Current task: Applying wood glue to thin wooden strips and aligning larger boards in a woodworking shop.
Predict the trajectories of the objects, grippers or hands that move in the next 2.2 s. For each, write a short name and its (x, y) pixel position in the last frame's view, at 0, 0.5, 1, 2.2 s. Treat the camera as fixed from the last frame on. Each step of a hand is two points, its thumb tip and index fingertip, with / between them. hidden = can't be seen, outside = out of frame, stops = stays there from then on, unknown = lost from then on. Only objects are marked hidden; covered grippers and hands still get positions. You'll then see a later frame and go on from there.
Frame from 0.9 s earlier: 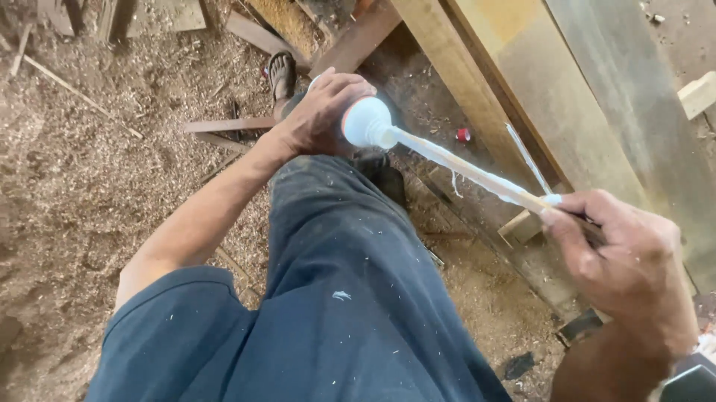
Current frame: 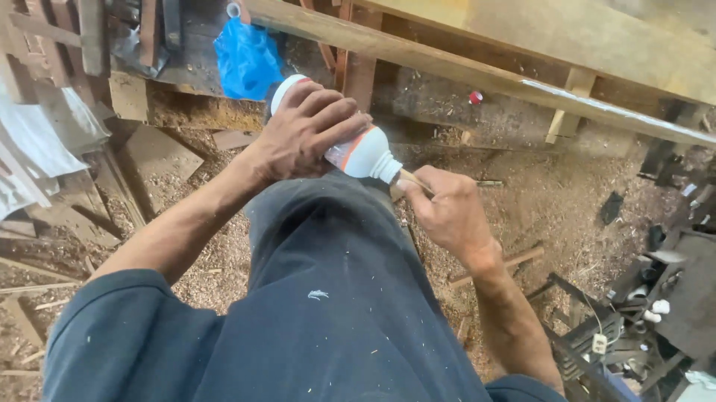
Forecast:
white glue bottle: (333, 130) (295, 114) (281, 114) (300, 73)
glue-coated wooden stick: (413, 182) (369, 181) (397, 173) (418, 91)
left hand: (348, 146)/(366, 119) (321, 148)/(321, 97) (314, 134)/(290, 92) (239, 101)/(217, 66)
right hand: (405, 183)/(407, 193) (380, 183)/(364, 187) (445, 215)/(435, 226) (414, 137)/(421, 124)

